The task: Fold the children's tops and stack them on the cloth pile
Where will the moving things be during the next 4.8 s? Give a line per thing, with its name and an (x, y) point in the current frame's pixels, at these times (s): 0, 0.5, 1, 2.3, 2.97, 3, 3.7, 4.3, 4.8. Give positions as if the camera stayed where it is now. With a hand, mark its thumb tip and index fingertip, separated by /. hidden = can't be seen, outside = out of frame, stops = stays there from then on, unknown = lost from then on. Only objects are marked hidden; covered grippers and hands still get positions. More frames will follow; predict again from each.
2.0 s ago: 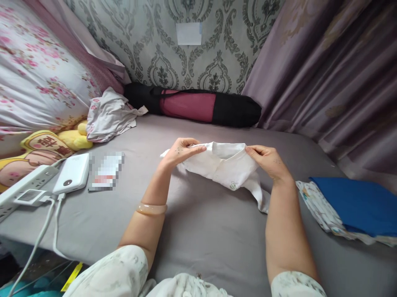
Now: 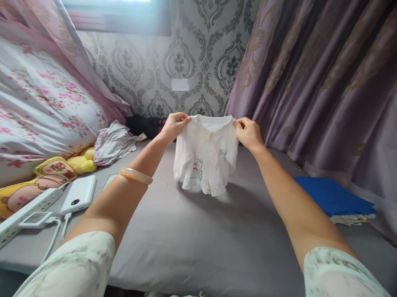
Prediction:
white baby top with bear print: (207, 154) (210, 151) (205, 207) (202, 201) (201, 186) (201, 186) (205, 182) (200, 180) (200, 180)
left hand: (192, 119)/(190, 123) (186, 119)/(186, 119) (189, 155)/(185, 158) (194, 163)/(191, 165) (194, 155)/(191, 156) (194, 155)/(191, 156) (202, 161)/(202, 157) (220, 168)/(222, 165) (222, 168)/(222, 165)
right hand: (233, 119)/(233, 126) (242, 124)/(238, 127) (222, 161)/(227, 165) (215, 166)/(215, 168) (212, 156)/(212, 158) (212, 156)/(212, 158) (234, 164)/(234, 168) (250, 174)/(243, 172) (261, 175)/(260, 177)

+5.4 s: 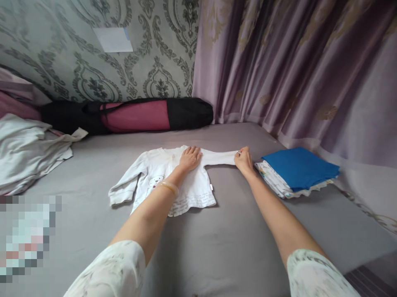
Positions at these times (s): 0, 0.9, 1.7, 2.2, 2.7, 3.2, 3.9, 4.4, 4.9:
left hand: (201, 154)/(199, 149) (199, 156)/(198, 148) (200, 152)/(197, 147) (150, 168)/(149, 163) (123, 171)/(121, 167) (122, 189)/(115, 190) (90, 183)/(100, 174) (91, 182)/(91, 186) (91, 174)/(86, 176)
right hand: (239, 154)/(240, 151) (198, 156)/(201, 150) (226, 159)/(227, 153) (176, 155)/(182, 148) (167, 155)/(170, 147) (150, 159)/(154, 151) (150, 160)/(154, 152) (150, 160)/(154, 152) (144, 163)/(147, 154)

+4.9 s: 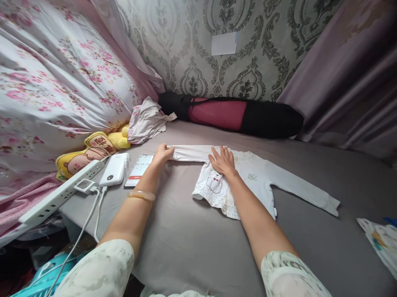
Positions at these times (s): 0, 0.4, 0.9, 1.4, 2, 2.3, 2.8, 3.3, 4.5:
left hand: (175, 149)/(172, 149) (174, 147)/(171, 147) (169, 147)/(169, 145) (212, 155)/(212, 151) (188, 152)/(187, 146) (188, 151)/(186, 144) (189, 169)/(187, 165) (202, 203)/(201, 183) (197, 191)/(201, 183)
right hand: (210, 155)/(213, 148) (209, 156)/(214, 148) (210, 156)/(214, 148) (213, 156)/(214, 148) (212, 156)/(215, 148) (214, 153)/(218, 145) (281, 193)/(277, 186) (268, 232)/(269, 207) (270, 224)/(268, 210)

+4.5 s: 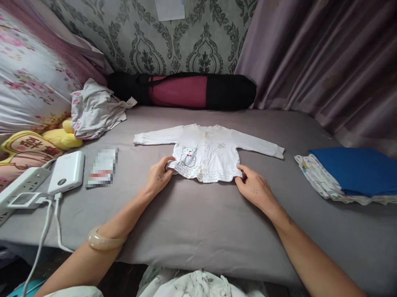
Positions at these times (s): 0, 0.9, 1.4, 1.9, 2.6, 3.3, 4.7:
left hand: (172, 168)/(175, 161) (165, 158)/(164, 162) (177, 150)/(176, 152) (200, 183)/(198, 176) (202, 173)/(202, 175) (194, 153)/(198, 148) (197, 167)/(199, 157)
right hand: (238, 177)/(236, 167) (250, 167)/(241, 165) (216, 158)/(219, 148) (205, 184)/(204, 178) (210, 158)/(211, 162) (212, 151)/(211, 149) (198, 200)/(194, 186)

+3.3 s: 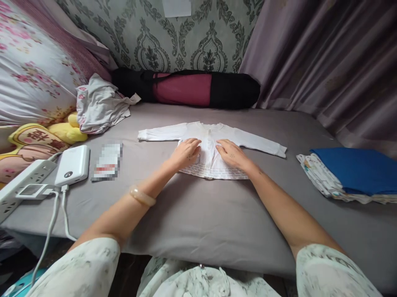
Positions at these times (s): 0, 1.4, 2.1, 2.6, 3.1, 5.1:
left hand: (198, 151)/(202, 146) (201, 164)/(203, 155) (201, 163)/(199, 150) (198, 160)/(194, 150) (198, 161)/(194, 150) unknown
right hand: (216, 148)/(214, 147) (202, 195)/(198, 182) (234, 187)/(226, 174) (285, 146)/(280, 143) (279, 148)/(279, 147) (247, 111)/(245, 112)

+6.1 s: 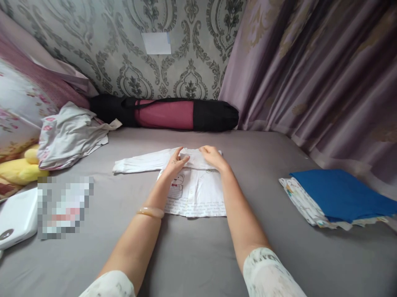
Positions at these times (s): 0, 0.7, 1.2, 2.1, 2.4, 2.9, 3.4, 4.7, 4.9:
right hand: (201, 149)/(197, 152) (203, 158)/(211, 152) (207, 157)/(217, 152) (204, 157)/(214, 151) (196, 155)/(202, 149) (182, 159)/(186, 150) (175, 155)/(181, 148) (165, 158)/(169, 151) (165, 159)/(166, 153)

